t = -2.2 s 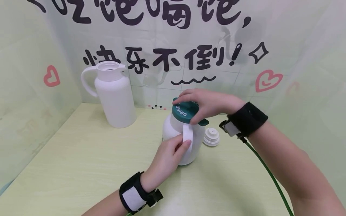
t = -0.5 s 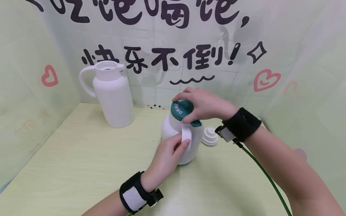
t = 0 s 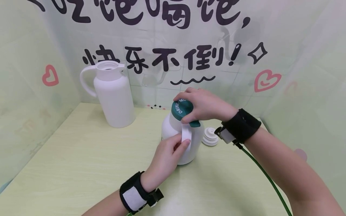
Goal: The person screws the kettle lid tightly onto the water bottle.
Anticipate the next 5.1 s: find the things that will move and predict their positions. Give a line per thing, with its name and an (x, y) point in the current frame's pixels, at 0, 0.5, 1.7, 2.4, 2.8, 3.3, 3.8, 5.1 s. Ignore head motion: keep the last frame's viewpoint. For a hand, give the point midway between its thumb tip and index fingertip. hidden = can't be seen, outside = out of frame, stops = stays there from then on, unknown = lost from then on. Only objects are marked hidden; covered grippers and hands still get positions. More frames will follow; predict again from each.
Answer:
green kettle lid with white lettering: (184, 110) (184, 110) (184, 110) (184, 110) (184, 109) (187, 110) (187, 110) (191, 109)
left hand: (183, 144) (183, 144) (183, 145) (184, 144) (183, 145) (183, 145) (184, 139) (191, 138)
right hand: (174, 111) (173, 111) (173, 111) (173, 110) (173, 110) (180, 96) (194, 119) (192, 131)

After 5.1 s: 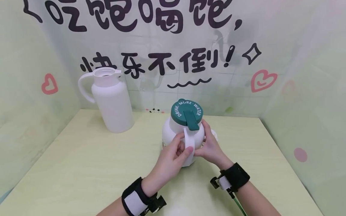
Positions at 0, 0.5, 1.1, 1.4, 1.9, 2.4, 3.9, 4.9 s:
green kettle lid with white lettering: (187, 112) (204, 90) (224, 70) (231, 70) (232, 79) (232, 85) (239, 88) (239, 88)
short white kettle with green base and cartoon sticker: (183, 139) (198, 118) (217, 99) (224, 99) (226, 106) (227, 110) (229, 111) (229, 112)
left hand: (187, 141) (203, 121) (222, 98) (229, 95) (231, 98) (231, 104) (238, 106) (231, 109)
right hand: (188, 133) (203, 115) (223, 94) (229, 93) (231, 99) (231, 104) (235, 106) (236, 108)

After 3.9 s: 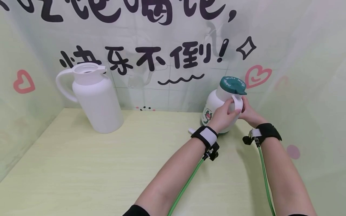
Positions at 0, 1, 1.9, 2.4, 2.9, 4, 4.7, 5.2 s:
left hand: (232, 104) (224, 108) (158, 128) (122, 134) (74, 121) (43, 78) unknown
right hand: (229, 103) (230, 105) (221, 132) (185, 146) (151, 147) (117, 115) (110, 108) (102, 105)

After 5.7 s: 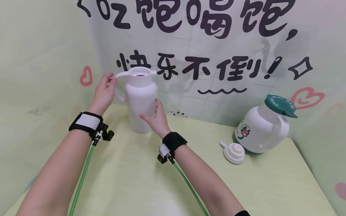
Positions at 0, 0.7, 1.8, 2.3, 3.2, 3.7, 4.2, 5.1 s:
tall plain white kettle: (142, 101) (143, 105) (147, 109) (151, 111) (153, 112) (164, 109) (182, 111) (210, 130)
left hand: (109, 74) (115, 87) (128, 96) (137, 98) (147, 101) (161, 99) (183, 102) (219, 128)
right hand: (144, 106) (147, 106) (153, 107) (155, 108) (158, 108) (169, 106) (188, 107) (217, 127)

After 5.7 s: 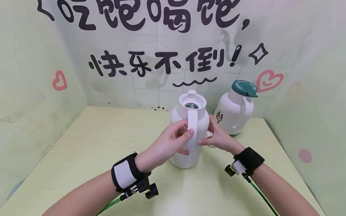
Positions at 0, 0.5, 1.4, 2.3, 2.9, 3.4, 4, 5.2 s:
left hand: (190, 131) (191, 139) (192, 142) stops
right hand: (194, 128) (195, 132) (196, 134) (205, 127) (198, 135) (203, 143) stops

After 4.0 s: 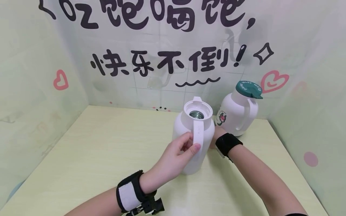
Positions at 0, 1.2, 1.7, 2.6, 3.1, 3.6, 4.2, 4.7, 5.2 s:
white screw-in kettle lid: hidden (218, 146) (216, 126) (229, 101) (232, 95) (225, 91) (208, 99) (205, 106) (201, 105)
right hand: (207, 142) (208, 142) (201, 128) (225, 98) (229, 93) (223, 90) (207, 99) (204, 105) (203, 107)

